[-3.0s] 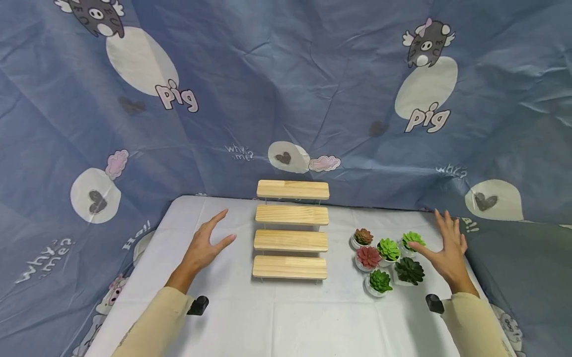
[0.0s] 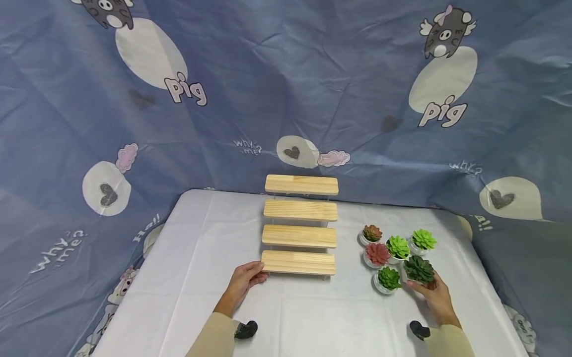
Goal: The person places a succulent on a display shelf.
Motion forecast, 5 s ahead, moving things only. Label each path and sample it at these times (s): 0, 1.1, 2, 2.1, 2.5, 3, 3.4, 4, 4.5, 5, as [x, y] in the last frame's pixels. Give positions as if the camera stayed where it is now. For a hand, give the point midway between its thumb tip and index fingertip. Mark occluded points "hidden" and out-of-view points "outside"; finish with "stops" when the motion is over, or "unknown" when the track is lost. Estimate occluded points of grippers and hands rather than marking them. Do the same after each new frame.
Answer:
dark green succulent in square white pot: [417, 271] [422, 274] [409, 227] [402, 222] [374, 201] [347, 182] [324, 172] [297, 169] [285, 173] [274, 172]
right hand: [409, 273] [415, 275] [406, 230] [400, 224] [376, 203] [342, 183] [318, 174] [293, 171] [280, 174] [271, 173]

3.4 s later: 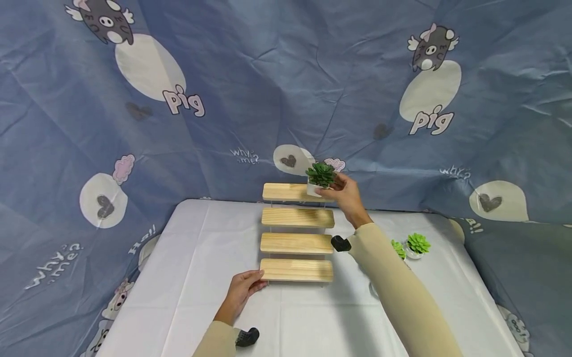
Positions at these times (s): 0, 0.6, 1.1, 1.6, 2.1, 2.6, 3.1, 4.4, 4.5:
dark green succulent in square white pot: [320, 178] [293, 177] [282, 180] [271, 180] stops
right hand: [315, 181] [290, 178] [278, 182] [269, 181] [270, 181] [289, 185] [325, 200] [386, 274] [384, 278]

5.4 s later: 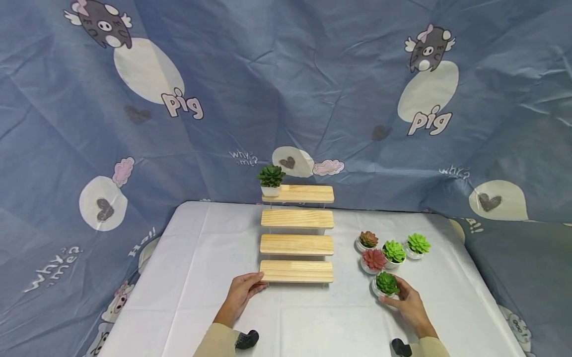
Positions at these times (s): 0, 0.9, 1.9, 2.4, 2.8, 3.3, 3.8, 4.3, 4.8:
green succulent in low round white pot: [384, 286] [389, 279] [360, 221] [336, 198] [320, 188] [304, 180] [299, 184] stops
right hand: [378, 285] [384, 279] [354, 221] [330, 199] [314, 189] [298, 182] [293, 185] [290, 183] [295, 184]

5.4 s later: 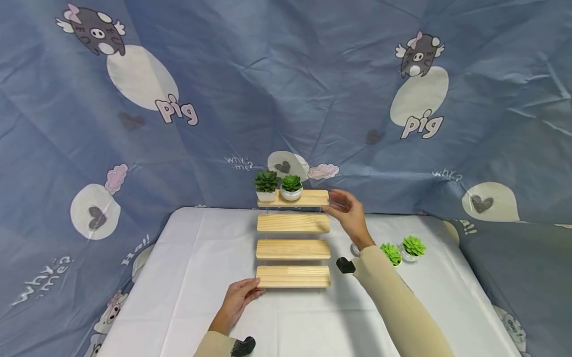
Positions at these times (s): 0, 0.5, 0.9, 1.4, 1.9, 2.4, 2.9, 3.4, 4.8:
lime green succulent in tall white pot: [391, 254] [391, 254] [391, 254] [391, 254] [390, 256] [390, 256] [394, 254] [397, 245] [350, 204]
right hand: [323, 199] [358, 218] [381, 235] [387, 252] [385, 256] [385, 257] [389, 255] [392, 243] [344, 204]

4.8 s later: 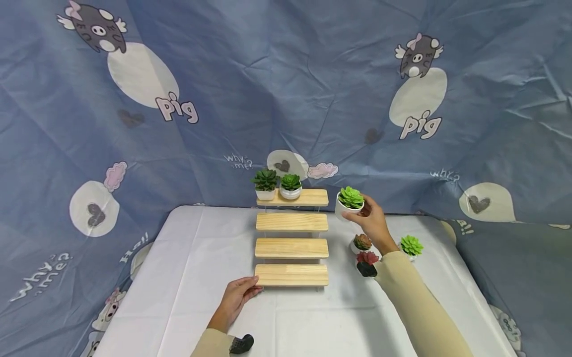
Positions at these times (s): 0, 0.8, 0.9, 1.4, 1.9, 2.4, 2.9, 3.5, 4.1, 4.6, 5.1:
lime green succulent in tall white pot: [349, 203] [324, 182] [322, 182] [320, 183] [315, 182] stops
right hand: [343, 203] [318, 183] [317, 183] [314, 184] [310, 182] [326, 193] [352, 217] [367, 246] [363, 262] stops

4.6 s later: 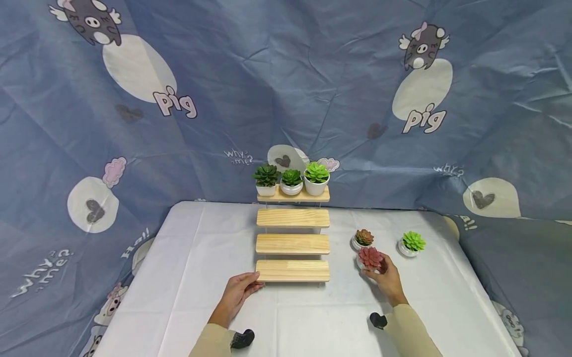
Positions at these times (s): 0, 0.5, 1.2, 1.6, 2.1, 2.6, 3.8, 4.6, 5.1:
pinkish red succulent in white pot: [369, 259] [370, 260] [370, 246] [359, 234] [340, 223] [311, 212] [267, 212] stops
right hand: [363, 261] [364, 262] [362, 249] [352, 237] [333, 225] [305, 215] [263, 214] [266, 216] [300, 220]

